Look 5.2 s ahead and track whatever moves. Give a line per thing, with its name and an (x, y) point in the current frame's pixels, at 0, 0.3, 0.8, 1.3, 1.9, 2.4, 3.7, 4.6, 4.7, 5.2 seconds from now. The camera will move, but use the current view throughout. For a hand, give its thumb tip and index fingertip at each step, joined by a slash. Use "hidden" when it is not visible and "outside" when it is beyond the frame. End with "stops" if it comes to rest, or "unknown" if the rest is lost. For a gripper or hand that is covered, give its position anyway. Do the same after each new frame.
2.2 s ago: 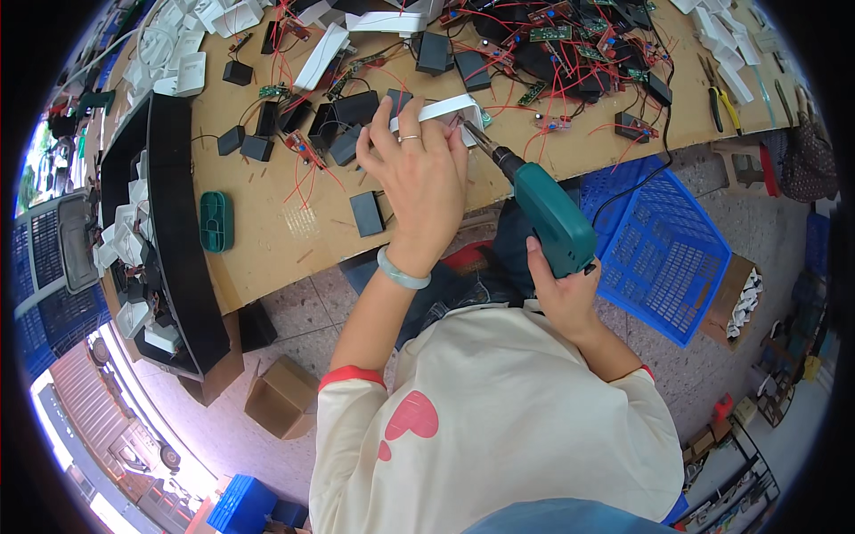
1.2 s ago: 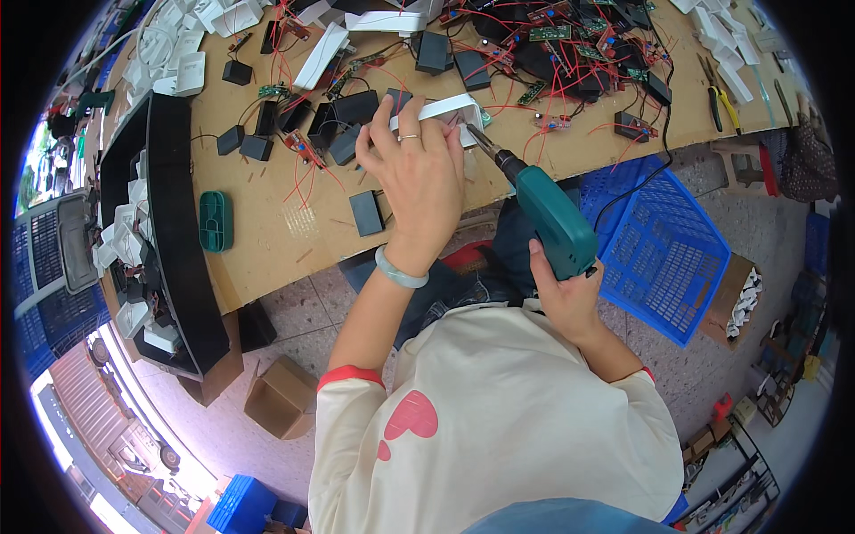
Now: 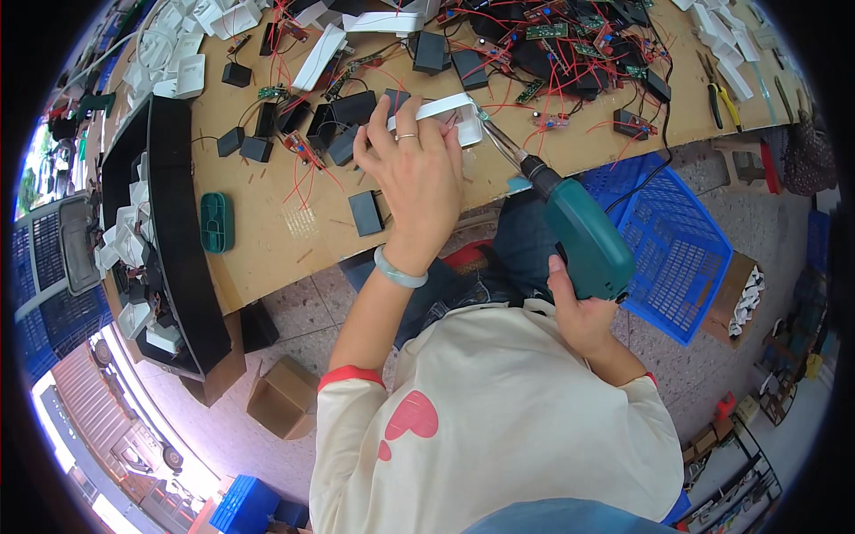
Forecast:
green soldering gun: (585, 235) (596, 232) (618, 227) (634, 225) (635, 227) (645, 213) (642, 184) (674, 185) stops
white plastic casing: (319, 57) (319, 57) (319, 57) (319, 57) (319, 57) (319, 57) (319, 57) (434, 121) (430, 123) (425, 126)
small black box with wire: (230, 140) (230, 140) (230, 140) (230, 140) (230, 140) (230, 140) (230, 140) (230, 140) (230, 140) (273, 135)
right hand: (549, 262)/(558, 247) (556, 257)/(566, 241) (570, 253)/(582, 227) (586, 248)/(601, 209) (582, 248)/(587, 239) (601, 237)/(603, 201) (598, 212)/(600, 174) (630, 201)/(633, 167) (630, 202)/(631, 167) (621, 205)/(623, 170)

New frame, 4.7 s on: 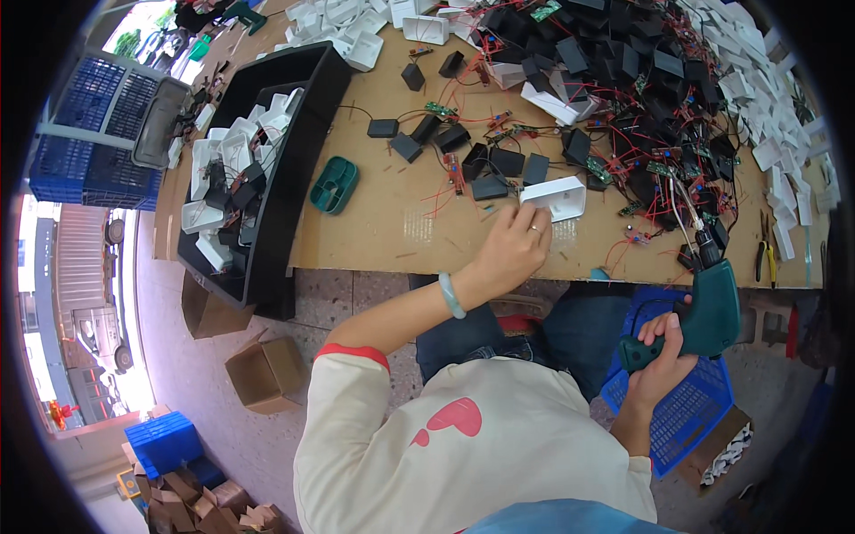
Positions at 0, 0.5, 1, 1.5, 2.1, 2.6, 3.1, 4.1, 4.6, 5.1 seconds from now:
green soldering gun: (708, 310) (705, 308) (701, 301) (701, 314) (666, 319) (635, 301) (627, 286) stops
small black box with wire: (382, 128) (421, 143) (413, 166) (403, 195) (431, 228) (457, 249) stops
left hand: (534, 243)/(541, 218) (424, 114)/(425, 109) (436, 205)/(432, 194) (470, 255)/(474, 227) (506, 250)/(510, 242) (550, 214)/(553, 206) (552, 200)/(552, 193) stops
right hand: (674, 315)/(683, 291) (668, 314)/(677, 290) (664, 310)/(671, 287) (664, 320)/(672, 297) (631, 336)/(639, 317) (609, 320)/(615, 311) (605, 303)/(612, 292) stops

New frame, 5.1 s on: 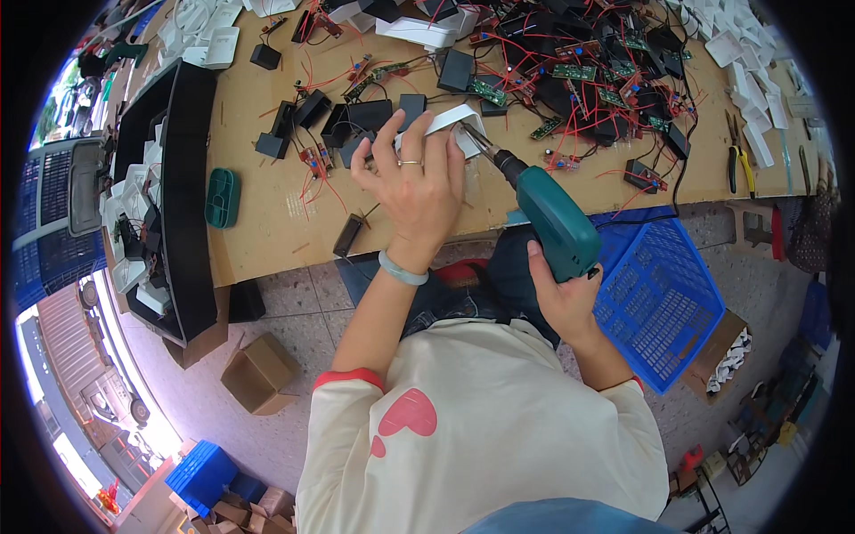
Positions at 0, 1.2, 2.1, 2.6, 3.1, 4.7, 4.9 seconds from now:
green soldering gun: (554, 220) (552, 226) (578, 243) (592, 253) (605, 258) (615, 264) (615, 264)
white plastic casing: (445, 135) (445, 136) (446, 136) (447, 137) (441, 143) (427, 144) (434, 135)
left hand: (447, 140)/(443, 136) (448, 141)/(447, 139) (448, 140)/(446, 137) (450, 149)/(441, 142) (447, 194)/(438, 185) (430, 153)/(432, 142) (427, 135)/(429, 126)
right hand: (531, 249)/(542, 230) (530, 254)/(542, 231) (544, 266)/(554, 248) (556, 274)/(565, 255) (563, 277)/(573, 260) (567, 283)/(574, 268) (565, 284)/(572, 268)

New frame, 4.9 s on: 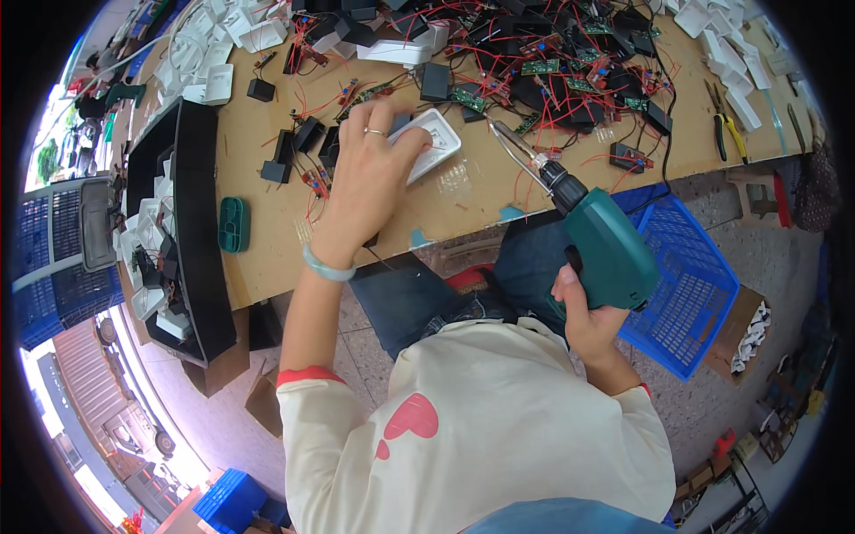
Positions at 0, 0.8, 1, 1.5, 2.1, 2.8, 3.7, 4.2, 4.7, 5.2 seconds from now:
green soldering gun: (609, 246) (578, 274) (561, 259) (552, 249) (550, 249) (553, 251) (607, 263) (628, 250) (615, 233) (622, 229)
white plastic casing: (421, 147) (442, 162) (444, 163) (444, 161) (445, 161) (445, 162) (446, 156) (130, 217) hidden hidden
small black box with wire: hidden (373, 242) (373, 242) (373, 242) (373, 242) (373, 242) (373, 242) (210, 172) hidden hidden
left hand: (414, 147)/(415, 139) (449, 169)/(445, 164) (449, 170)/(444, 163) (450, 170)/(445, 164) (449, 171)/(444, 164) (450, 170)/(445, 164) (447, 161)/(439, 154) (125, 221)/(127, 203) (146, 169)/(135, 176) (224, 109)/(223, 97)
right hand: (564, 272)/(567, 255) (546, 293)/(553, 277) (535, 284)/(546, 262) (530, 276)/(540, 254) (530, 275)/(541, 258) (530, 279)/(543, 256) (565, 284)/(575, 260) (584, 267)/(600, 236) (575, 253)/(583, 239) (581, 244)/(593, 218)

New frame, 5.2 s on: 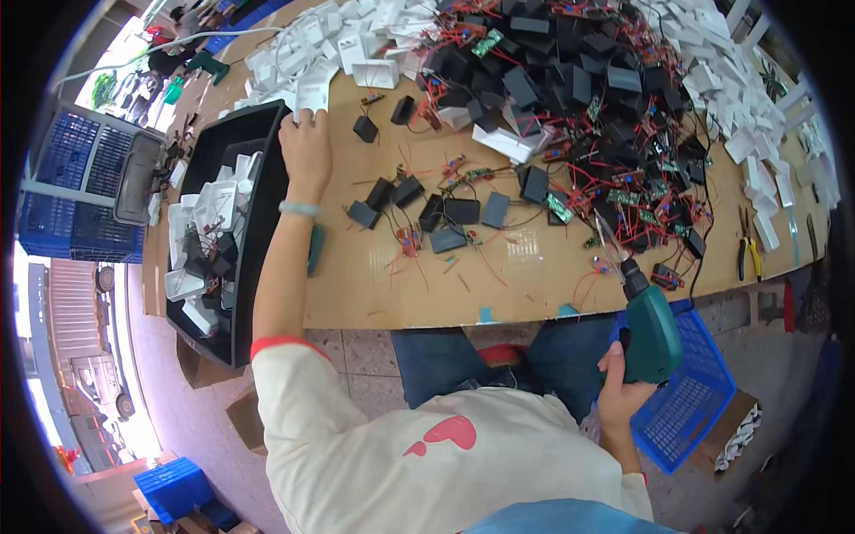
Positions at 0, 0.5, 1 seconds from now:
green soldering gun: (651, 334) (680, 328) (668, 335)
white plastic casing: (311, 93) (535, 248) (526, 233)
left hand: (322, 132)/(324, 120) (495, 285)/(508, 265) (465, 279)/(482, 263)
right hand: (615, 343)/(629, 322) (642, 337)/(652, 315) (627, 346)/(639, 323)

